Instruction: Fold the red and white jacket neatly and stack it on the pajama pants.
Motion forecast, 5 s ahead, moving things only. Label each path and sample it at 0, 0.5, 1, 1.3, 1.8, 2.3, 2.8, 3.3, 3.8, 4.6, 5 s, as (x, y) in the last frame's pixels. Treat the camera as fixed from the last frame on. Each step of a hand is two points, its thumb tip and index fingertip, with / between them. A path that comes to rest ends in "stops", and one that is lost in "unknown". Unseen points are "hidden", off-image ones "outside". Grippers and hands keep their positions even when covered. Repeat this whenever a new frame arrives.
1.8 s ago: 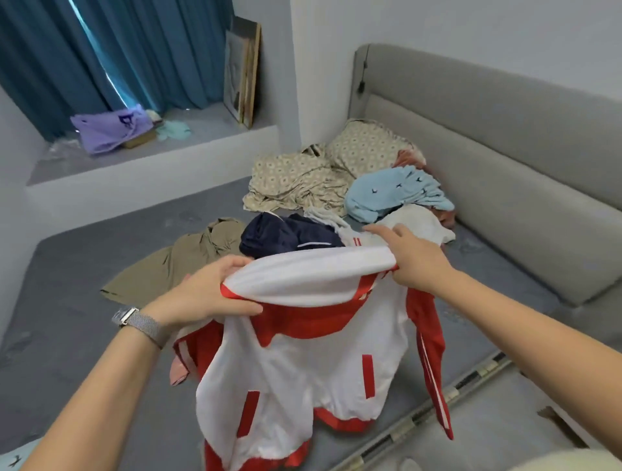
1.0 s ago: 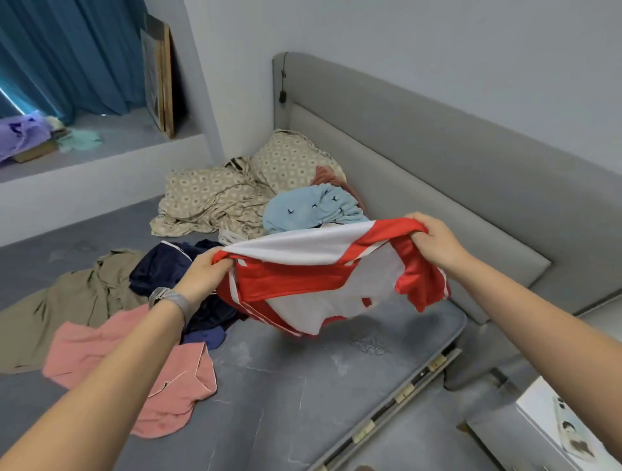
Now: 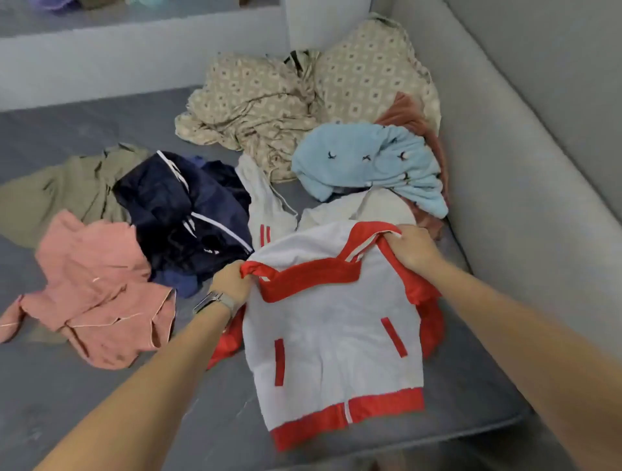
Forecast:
red and white jacket: (335, 325) (333, 352) (335, 359) (336, 372) (336, 373) (323, 420) (318, 420) (316, 327) (315, 320) (319, 346) (317, 401)
left hand: (253, 268)/(251, 273) (274, 352)/(272, 328) (280, 392)/(273, 366) (291, 440)/(274, 414) (268, 437)/(275, 419) (251, 466)/(264, 456) (283, 440)/(262, 410) (264, 258)/(256, 259) (301, 257)/(282, 241) (306, 400)/(304, 383) (314, 409)/(318, 398)
right hand: (387, 229)/(387, 243) (366, 352)/(380, 331) (363, 370)/(372, 348) (369, 413)/(373, 381) (384, 391)/(410, 373) (380, 433)/(391, 440) (341, 410)/(339, 390) (363, 246)/(360, 236) (331, 260)/(333, 242) (416, 339)/(438, 340) (354, 384)/(355, 382)

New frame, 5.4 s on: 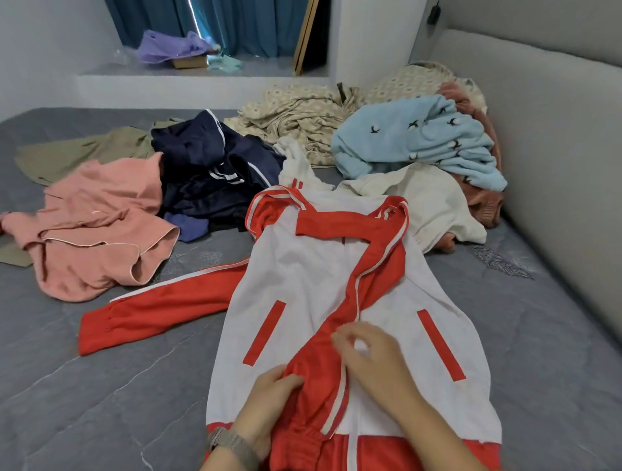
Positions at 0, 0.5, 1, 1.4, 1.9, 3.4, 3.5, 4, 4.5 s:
red and white jacket: (345, 311) (337, 312) (339, 308) (335, 316) (346, 314) (319, 295) (293, 287) (334, 312) (355, 322)
left hand: (308, 382)/(317, 380) (343, 387)/(314, 357) (244, 363)/(245, 357) (257, 383)/(245, 373) (279, 350)/(265, 362) (214, 329)/(196, 333) (223, 309)/(197, 309) (301, 303)/(271, 295) (383, 389)/(414, 386)
right hand: (333, 336)/(333, 345) (338, 306)/(328, 298) (349, 299)/(359, 277) (371, 289)/(377, 271) (390, 240)/(375, 210) (184, 262)/(184, 254) (179, 239)/(188, 231) (365, 316)/(355, 305) (407, 294)/(388, 313)

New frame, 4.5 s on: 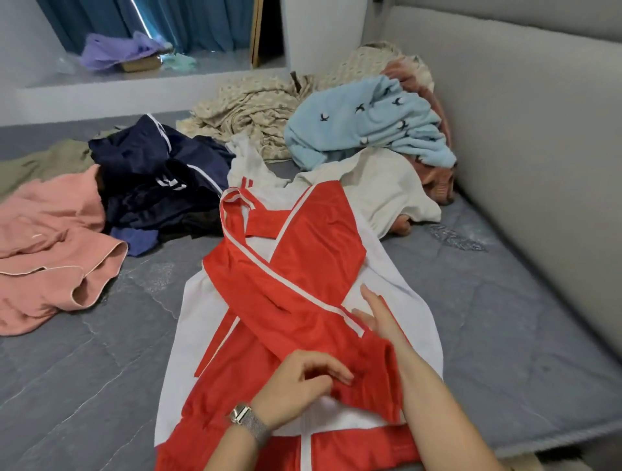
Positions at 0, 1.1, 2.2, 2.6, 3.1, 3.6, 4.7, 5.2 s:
red and white jacket: (296, 320) (305, 298) (299, 310) (291, 296) (302, 299) (300, 299) (301, 388) (302, 394)
left hand: (325, 385)/(356, 379) (265, 189)/(265, 197) (228, 260)/(217, 257) (216, 217)/(210, 225) (247, 193)/(240, 200) (230, 208)/(227, 206) unknown
right hand: (347, 285)/(336, 306) (372, 349)/(383, 337) (354, 279)/(357, 270) (350, 221)/(364, 215) (354, 185)/(363, 187) (343, 190)/(345, 180) (427, 431)/(410, 436) (393, 399)/(400, 359)

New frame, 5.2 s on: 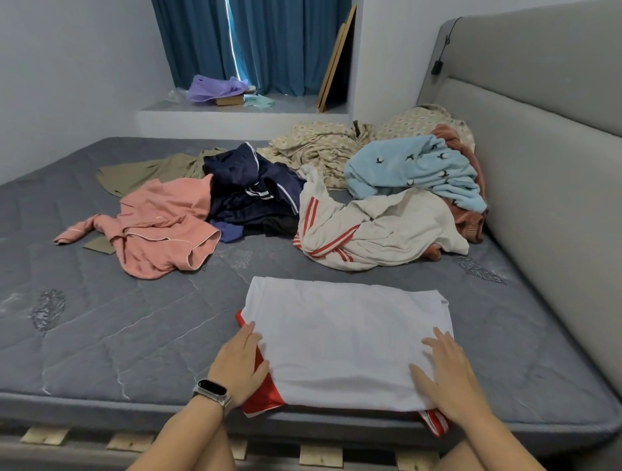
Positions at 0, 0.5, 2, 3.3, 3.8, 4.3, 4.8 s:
red and white jacket: (347, 345) (354, 334) (344, 341) (320, 249) (332, 325) (331, 325) (338, 328)
left hand: (272, 352)/(261, 327) (282, 365)/(254, 337) (344, 370)/(342, 403) (282, 196)/(284, 206) (298, 328)/(293, 330) (294, 312)/(283, 313) (301, 308)/(282, 329)
right hand: (411, 362)/(420, 338) (398, 324)/(401, 322) (326, 302)/(340, 279) (363, 199)/(363, 202) (376, 333)/(378, 335) (365, 309)/(380, 285) (361, 318)/(395, 327)

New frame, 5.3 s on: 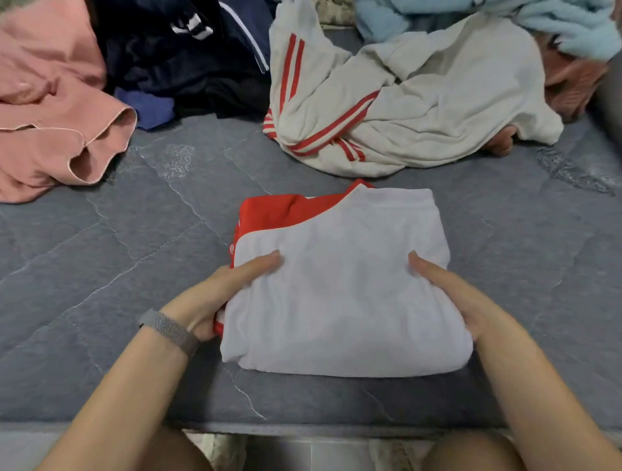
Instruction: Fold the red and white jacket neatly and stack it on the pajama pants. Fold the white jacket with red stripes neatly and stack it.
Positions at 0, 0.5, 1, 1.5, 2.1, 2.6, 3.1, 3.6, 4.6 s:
red and white jacket: (342, 282) (226, 185) hidden hidden hidden outside outside outside hidden
left hand: (288, 261)/(290, 274) (114, 184)/(122, 175) unknown
right hand: (402, 263)/(386, 269) (306, 158)/(316, 160) unknown

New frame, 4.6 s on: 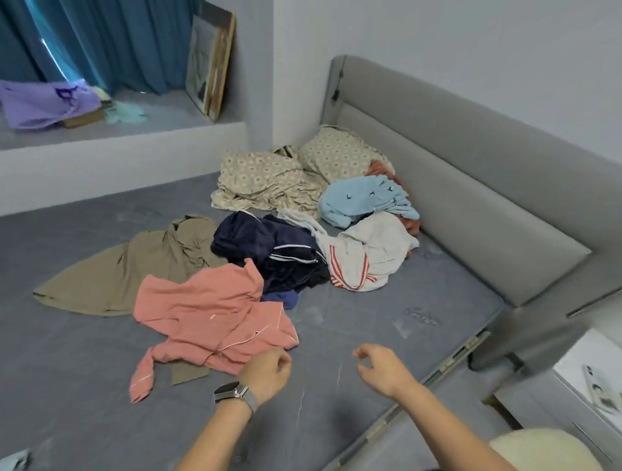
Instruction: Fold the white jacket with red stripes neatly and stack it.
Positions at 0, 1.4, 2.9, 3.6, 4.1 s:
off-white jacket with red stripes: (367, 248) (370, 241) (397, 260) (380, 276) (411, 296)
left hand: (287, 362)/(291, 361) (353, 309)/(350, 308) (399, 311)/(390, 295) (383, 332)/(373, 327) (395, 348)/(388, 346)
right hand: (360, 366)/(355, 356) (350, 294)/(347, 280) (392, 303)/(393, 310) (386, 299)/(379, 296) (452, 332)/(449, 331)

